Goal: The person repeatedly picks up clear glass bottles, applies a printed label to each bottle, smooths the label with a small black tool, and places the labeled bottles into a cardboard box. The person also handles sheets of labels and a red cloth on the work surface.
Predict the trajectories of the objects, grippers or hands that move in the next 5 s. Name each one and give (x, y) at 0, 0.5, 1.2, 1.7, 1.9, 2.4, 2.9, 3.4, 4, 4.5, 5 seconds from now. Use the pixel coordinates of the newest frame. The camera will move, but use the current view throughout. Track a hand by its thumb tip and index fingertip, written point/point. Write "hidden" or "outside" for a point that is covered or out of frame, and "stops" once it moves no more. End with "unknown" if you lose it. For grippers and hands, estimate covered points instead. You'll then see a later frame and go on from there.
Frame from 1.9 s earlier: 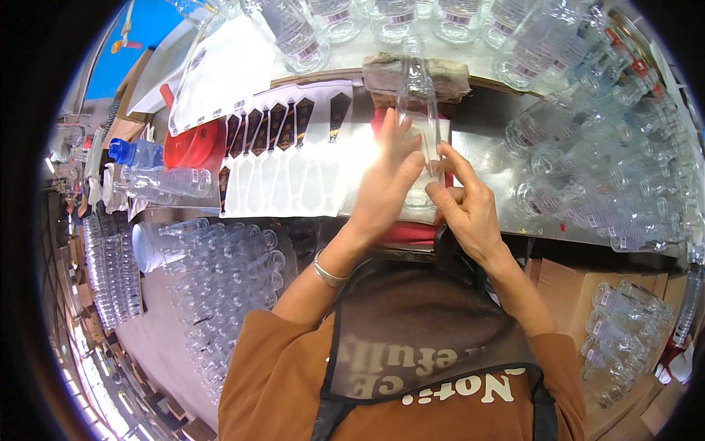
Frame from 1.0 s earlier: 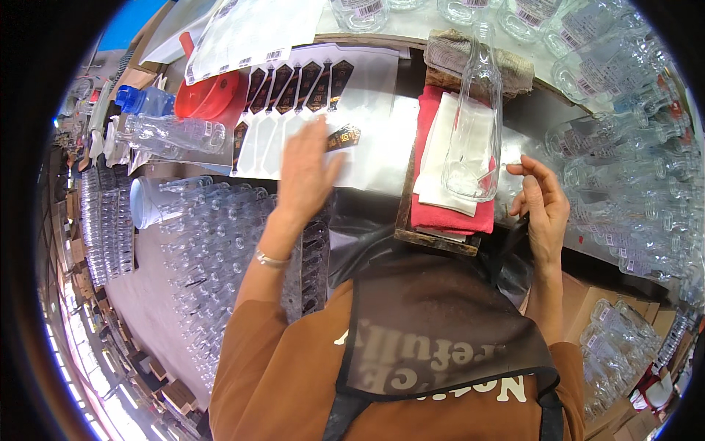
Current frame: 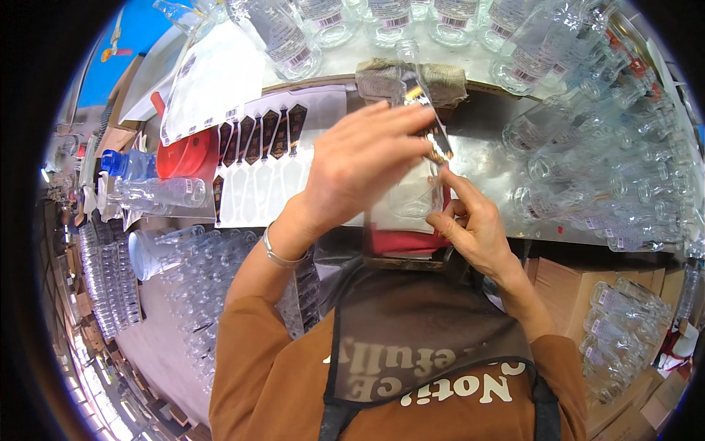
black tie-shaped label: (432, 130) (420, 164) (423, 161) (416, 153) (418, 154) (418, 153) (419, 151) (419, 156) stops
small black scraper: (475, 221) (462, 194) (468, 215) (465, 245) (463, 244) (462, 242) (465, 241) (461, 236) (471, 217) (453, 101) (437, 74)
left hand: (413, 154)/(421, 142) (414, 166)/(414, 118) (415, 164)/(398, 96) (409, 179)/(387, 131) (407, 178)/(389, 132) (409, 179)/(389, 131) (407, 178)/(388, 131) (413, 148)/(410, 98) (414, 149)/(408, 98) (417, 148)/(386, 84) (421, 147)/(379, 81)
right hand: (432, 217)/(440, 169) (427, 127)/(431, 115) (432, 147)/(433, 119) (433, 176)/(435, 151) (431, 172)/(435, 149) (430, 171)/(434, 149) (436, 170)/(436, 148) (430, 177)/(434, 151) (464, 145)/(448, 145) (453, 93)/(452, 69) (434, 69)/(426, 46)

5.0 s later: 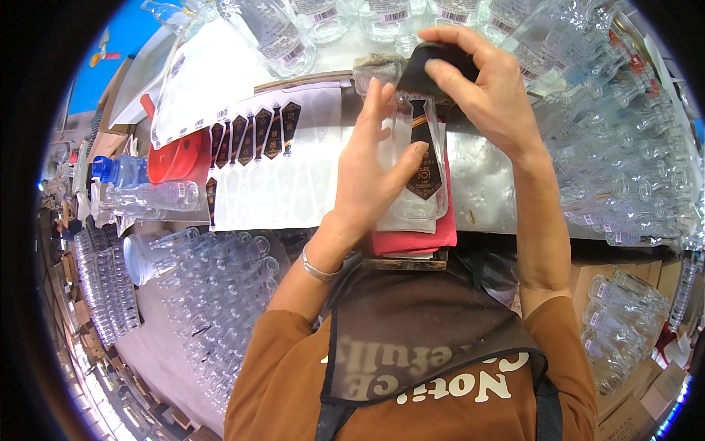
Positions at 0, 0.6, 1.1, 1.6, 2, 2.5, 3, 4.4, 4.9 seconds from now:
black tie-shaped label: (423, 157) (419, 175) (422, 152) stops
small black scraper: (435, 71) (415, 155) (456, 82) (472, 216) (459, 228) (465, 118) (479, 82) (456, 200) (470, 118)
left hand: (419, 145)/(375, 78) (423, 222)/(368, 124) (423, 224)/(373, 121) (415, 187)/(373, 122) (415, 171)/(380, 121) (402, 168)/(382, 122) (399, 81)/(389, 105) (391, 89)/(410, 101) (373, 128)/(371, 106)
right hand: (433, 66)/(424, 41) (427, 153)/(413, 135) (457, 90)/(453, 72) (465, 164)/(452, 158) (432, 179)/(439, 164) (467, 120)/(467, 93) (487, 69)/(485, 47) (443, 137)/(426, 93) (479, 87)/(465, 77)

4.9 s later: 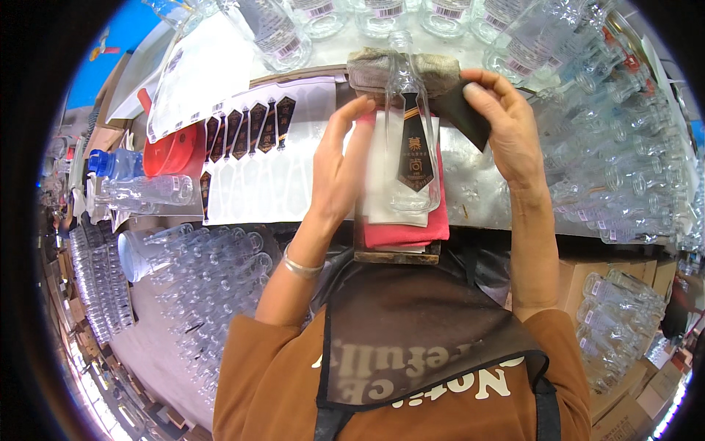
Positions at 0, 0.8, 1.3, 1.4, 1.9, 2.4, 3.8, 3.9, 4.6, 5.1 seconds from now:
black tie-shaped label: (414, 149) (418, 133) (414, 147) (415, 146) hidden hidden hidden hidden hidden hidden
small black scraper: (463, 112) (383, 197) (446, 91) (427, 124) (469, 246) hidden (480, 231) (481, 235) (445, 254) (451, 227)
transparent barcode label: hidden hidden hidden hidden hidden hidden hidden (244, 77) (324, 106) (409, 151)
left hand: (365, 121)/(364, 100) (407, 210)/(359, 134) (410, 211)/(366, 129) (410, 211)/(373, 131) (421, 206)/(377, 132) (185, 90)/(155, 96) (233, 76)/(210, 67) (261, 92)/(237, 68) (403, 175)/(405, 105) (405, 166)/(412, 120)
right hand: (473, 81)/(459, 72) (400, 209)/(383, 197) (448, 106)/(447, 87) (445, 145)/(443, 123) (455, 174)/(440, 169) (471, 176)/(473, 158) (473, 183)/(475, 166) (474, 188)/(477, 169) (425, 205)/(439, 161) (427, 208)/(436, 165)

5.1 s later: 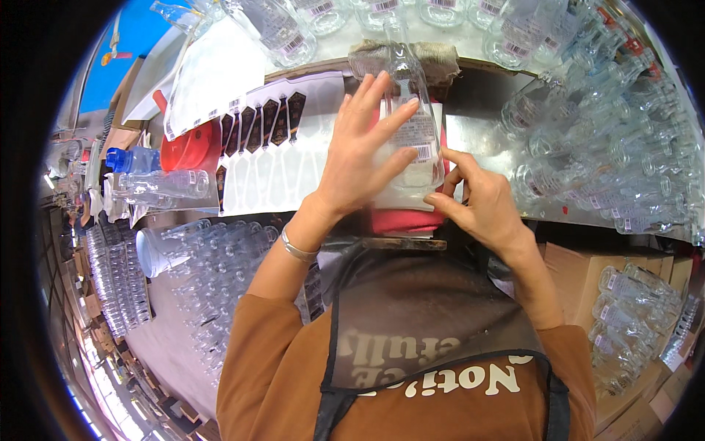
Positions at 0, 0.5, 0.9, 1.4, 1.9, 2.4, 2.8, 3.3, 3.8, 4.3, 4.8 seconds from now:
small black scraper: (459, 211) (463, 184) (462, 185) (462, 185) (473, 140) (458, 66) (391, 107) (376, 141) (432, 135) (378, 199) (447, 103)
transparent barcode label: (414, 135) (411, 121) (411, 123) (411, 125) (415, 129) (419, 126) (431, 133) (420, 132) (410, 132) (423, 125) (414, 133)
left hand: (411, 150)/(416, 105) (409, 141)/(408, 98) (412, 144)/(410, 98) (413, 145)/(411, 99) (416, 146)/(412, 100) (418, 155)/(383, 88) (427, 192)/(357, 111) (413, 195)/(360, 115) (400, 197)/(363, 122) (414, 194)/(357, 120) (410, 195)/(367, 116)
right hand: (435, 192)/(443, 149) (430, 125)/(428, 110) (428, 131)/(426, 112) (430, 131)/(427, 112) (478, 129)/(468, 114) (454, 74)/(448, 46) (412, 95)/(397, 83) (423, 126)/(404, 114) (453, 143)/(445, 120) (399, 163)/(398, 155) (456, 116)/(452, 98)

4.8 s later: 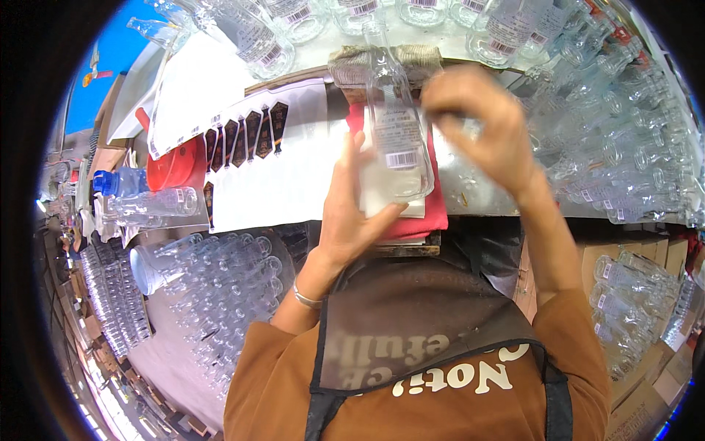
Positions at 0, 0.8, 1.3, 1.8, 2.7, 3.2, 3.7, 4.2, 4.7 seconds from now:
clear glass bottle: (397, 123) (441, 186) (616, 345) (602, 349) (607, 336) stops
small black scraper: (430, 110) (579, 311) (601, 377) (593, 367) (592, 350) (603, 379) (591, 378) (587, 290) (441, 226)
transparent barcode label: (399, 138) (541, 255) (597, 324) (589, 335) (592, 322) (592, 321) (592, 321) hidden hidden
clear glass bottle: hidden hidden (538, 148) (538, 148) (538, 148) (538, 148) (538, 148) (505, 198) (390, 118)
left hand: (397, 204)/(349, 128) (357, 163)/(371, 111) (481, 231)/(484, 170) (524, 245)/(531, 200) (518, 245)/(531, 207) (517, 242)/(527, 202) (506, 245)/(524, 208) (488, 293)/(519, 193) (394, 133)/(359, 96)
right hand: (439, 123)/(434, 105) (444, 185)/(453, 139) (632, 350)/(637, 345) (618, 353)/(620, 355) (617, 332)/(632, 337) (629, 377)/(633, 382) (615, 377)/(619, 382) (621, 222)/(626, 180) (415, 174)/(421, 123)

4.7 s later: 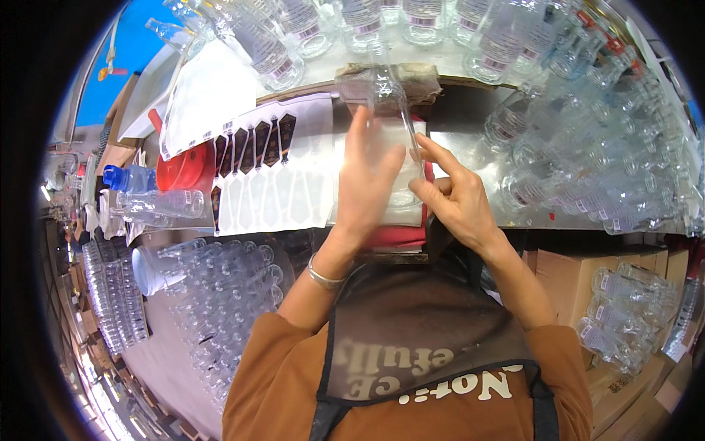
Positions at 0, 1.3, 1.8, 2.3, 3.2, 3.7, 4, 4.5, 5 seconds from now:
small black scraper: (438, 234) (440, 248) (444, 248) (449, 247) (433, 211) (440, 212) (444, 230) stops
clear glass bottle: (393, 132) (419, 144) (403, 143) stops
black tie-shaped label: (286, 132) (306, 180) (312, 164) (396, 153) stops
left hand: (395, 144)/(363, 108) (332, 225)/(323, 188) (305, 174)/(317, 168) (399, 204)/(403, 186) (395, 149)/(397, 103) (394, 151)/(383, 98) (397, 179)/(366, 129) (388, 171)/(370, 128) unknown
right hand: (414, 184)/(421, 136) (419, 216)/(428, 156) (420, 212)/(425, 154) (425, 206)/(427, 154) (400, 159)/(417, 127) (410, 155)/(415, 134) (417, 170)/(416, 152) (409, 172)/(415, 151) (411, 168)/(415, 149)

